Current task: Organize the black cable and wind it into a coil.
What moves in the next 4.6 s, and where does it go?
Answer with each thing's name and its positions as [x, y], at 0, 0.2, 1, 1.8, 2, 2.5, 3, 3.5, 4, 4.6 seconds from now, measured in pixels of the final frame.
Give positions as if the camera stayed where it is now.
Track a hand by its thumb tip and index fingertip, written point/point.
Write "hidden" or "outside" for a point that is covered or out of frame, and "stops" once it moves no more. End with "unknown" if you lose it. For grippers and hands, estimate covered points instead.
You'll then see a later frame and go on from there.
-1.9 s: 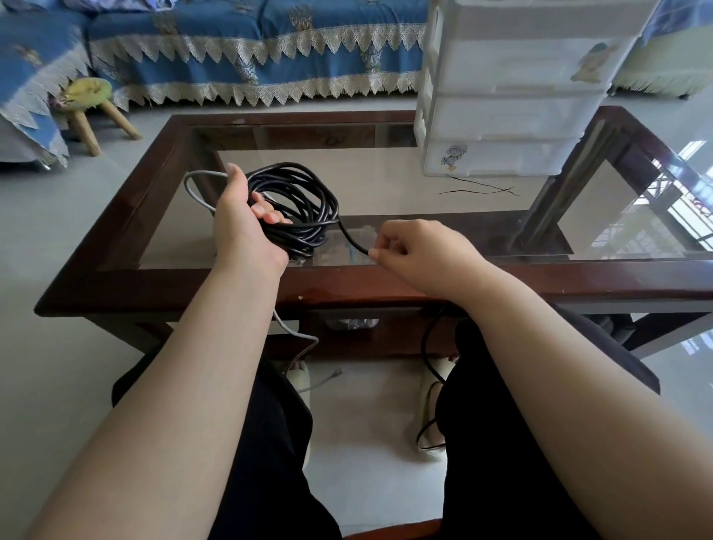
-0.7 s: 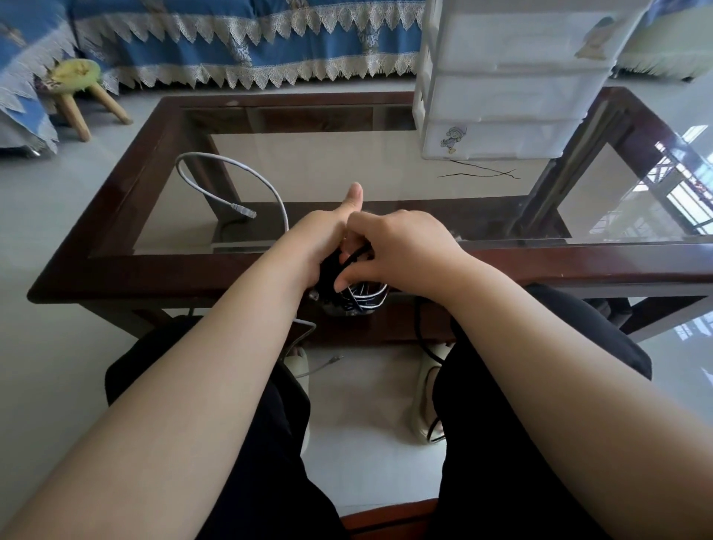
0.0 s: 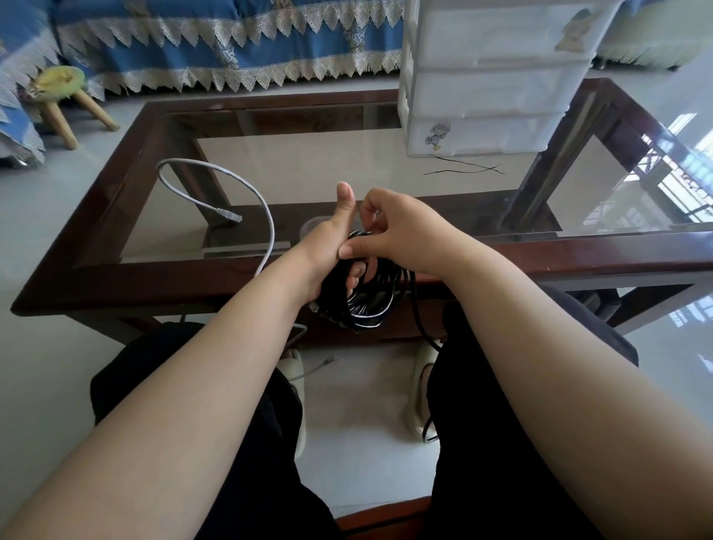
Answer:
black network cable: [362, 287] [359, 289] [350, 269] [283, 194] [258, 185] [255, 191] [328, 244] [355, 269] [349, 269] [349, 255]
left hand: [349, 180]/[386, 256] [360, 185]/[386, 253] [372, 238]/[355, 251] [225, 151]/[239, 185] [200, 150]/[219, 180] [198, 143]/[220, 181] [325, 181]/[316, 221] [313, 168]/[339, 229] [322, 172]/[350, 224] [356, 189]/[331, 236]
right hand: [336, 252]/[365, 228] [351, 244]/[360, 236] [364, 226]/[387, 235] [386, 192]/[386, 203] [344, 249]/[344, 262] [380, 232]/[373, 227] [332, 243]/[325, 248] [321, 220]/[337, 224] [324, 205]/[346, 212] [364, 187]/[378, 190]

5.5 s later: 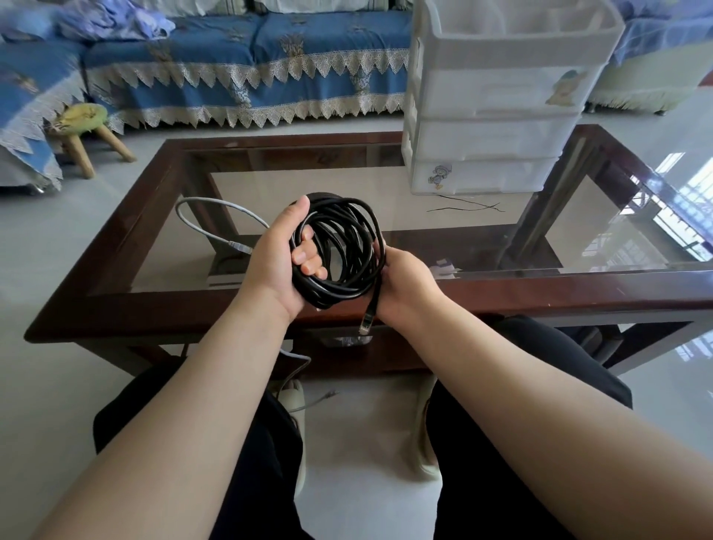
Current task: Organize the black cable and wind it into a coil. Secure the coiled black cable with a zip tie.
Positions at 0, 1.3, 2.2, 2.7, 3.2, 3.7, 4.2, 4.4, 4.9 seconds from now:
black network cable: [336, 249] [328, 239] [369, 264] [376, 256] [379, 248] [392, 245] [396, 240] [391, 237] [388, 230]
left hand: [307, 198]/[305, 238] [309, 188]/[302, 229] [401, 215]/[365, 241] [412, 212]/[372, 237] [386, 246]/[384, 224] [385, 230]/[373, 236] [378, 231]/[376, 237] [375, 225]/[371, 232] [370, 220]/[367, 232]
right hand: [368, 245]/[357, 243] [367, 188]/[382, 202] [373, 247]/[365, 236] [385, 226]/[384, 221] [382, 219]/[386, 219] [388, 214]/[398, 212] [422, 184]/[420, 184] [453, 213]/[454, 203] [454, 205]/[458, 216]

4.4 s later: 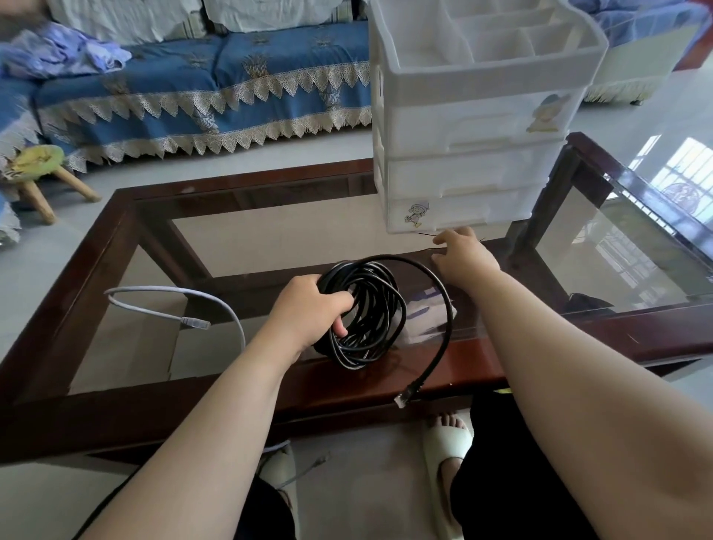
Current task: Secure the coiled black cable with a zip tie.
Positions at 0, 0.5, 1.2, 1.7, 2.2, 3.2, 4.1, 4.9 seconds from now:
black network cable: [363, 312] [358, 305] [373, 350] [373, 367] [374, 366] [372, 338] [352, 348] [362, 337]
thin black twist tie: hidden hidden [342, 273] [338, 284] [323, 287] [331, 263] [321, 307] [315, 272]
left hand: [343, 298]/[338, 309] [337, 293]/[334, 311] [358, 327]/[357, 330] [355, 342]/[359, 345] [368, 344]/[372, 338] [346, 269]/[360, 291] [335, 316]/[340, 304] [325, 283]/[328, 260]
right hand: [435, 256]/[436, 243] [435, 250]/[441, 262] [345, 305]/[350, 296] [339, 312]/[335, 316] [334, 310]/[331, 307] [334, 303]/[340, 278] [328, 352]/[327, 313] [340, 292]/[358, 246]

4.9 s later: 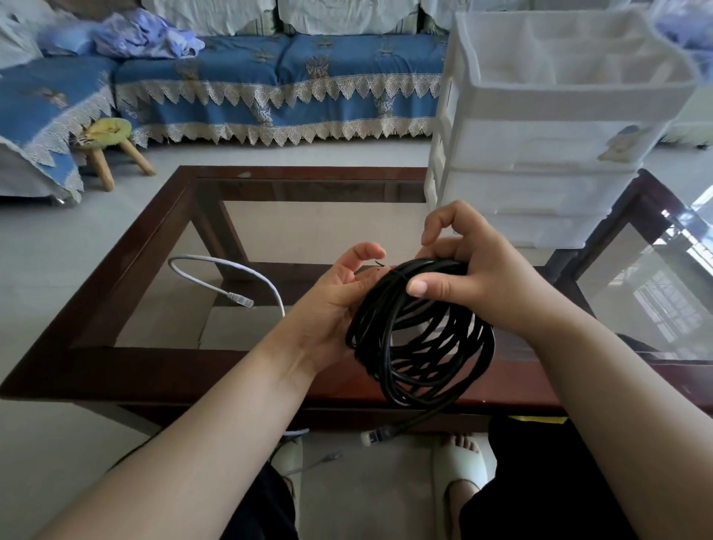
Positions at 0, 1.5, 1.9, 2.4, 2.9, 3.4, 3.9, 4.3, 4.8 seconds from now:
black network cable: [421, 334] [407, 282] [419, 285] [438, 262] [445, 224] [391, 253] [412, 303] [445, 362] [407, 353]
thin black twist tie: [381, 265] [372, 232] [385, 232] [383, 230] [397, 237] [396, 238] [410, 249] [447, 306] [409, 302]
left hand: [393, 276]/[393, 255] [380, 238]/[370, 226] [400, 251]/[387, 219] [389, 235]/[380, 220] [393, 242]/[389, 229] [391, 242]/[381, 235] [403, 254]/[404, 249] [440, 309]/[446, 304] [410, 290]/[436, 271]
right hand: [410, 286]/[429, 245] [404, 273]/[406, 211] [403, 259]/[424, 226] [399, 251]/[381, 260] [389, 270]/[390, 291] [403, 238]/[412, 243] [403, 228]/[395, 250] [410, 295]/[417, 316] [388, 269]/[387, 315]

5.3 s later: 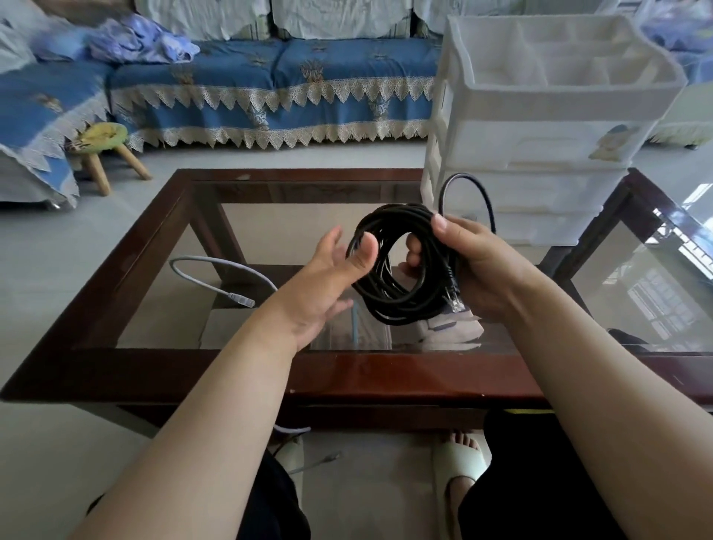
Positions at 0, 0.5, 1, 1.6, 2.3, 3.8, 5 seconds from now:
black network cable: [403, 264] [410, 267] [377, 267] [379, 283] [393, 284] [383, 306] [399, 306]
thin black twist tie: [503, 254] [503, 254] [503, 254] [503, 254] [503, 254] [503, 254] [480, 247]
left hand: [381, 242]/[353, 221] [398, 276]/[398, 267] [363, 253]/[366, 255] [358, 260]/[352, 253] [390, 273]/[393, 235] [379, 282]/[369, 279] [387, 283]/[382, 293]
right hand: [428, 224]/[400, 231] [431, 250]/[412, 234] [393, 240]/[422, 191] [377, 295]/[392, 266] [408, 299]/[392, 264] [390, 286]/[389, 228] [487, 246]/[488, 249]

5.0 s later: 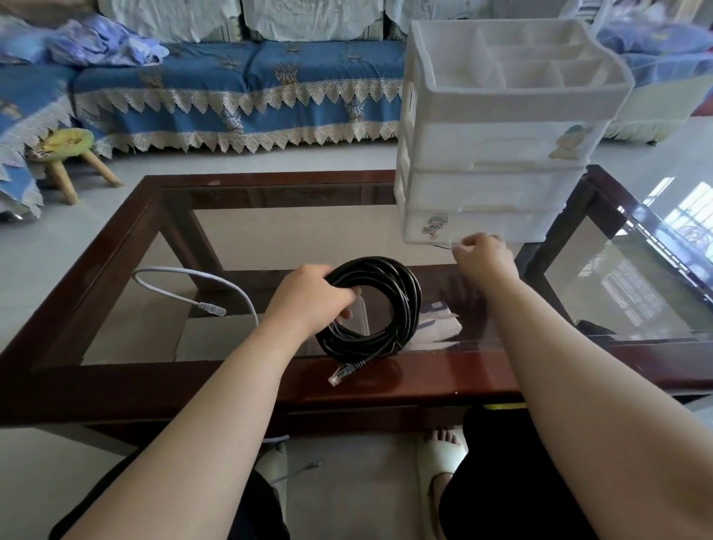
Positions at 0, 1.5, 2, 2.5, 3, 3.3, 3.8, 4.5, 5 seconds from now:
black network cable: [370, 308] [366, 314] [373, 335] [365, 341] [356, 330] [358, 328] [364, 328] [373, 327] [388, 368]
thin black twist tie: [448, 247] [348, 259] [375, 271] [380, 285] [370, 281] [361, 265] [341, 269] [349, 273] [378, 300]
left hand: [357, 286]/[353, 296] [372, 266]/[354, 301] [389, 297]/[369, 312] [381, 307]/[363, 307] [370, 291]/[355, 277] [371, 277]/[360, 272] [353, 266]/[357, 270] [354, 274]/[347, 260] [377, 293]/[360, 276]
right hand: [457, 245]/[459, 248] [374, 280]/[375, 298] [369, 329]/[373, 266] [356, 316]/[379, 312] [348, 295]/[363, 291] [349, 291]/[369, 289] [346, 294]/[364, 285] [362, 287]/[366, 286] [367, 351]/[372, 334]

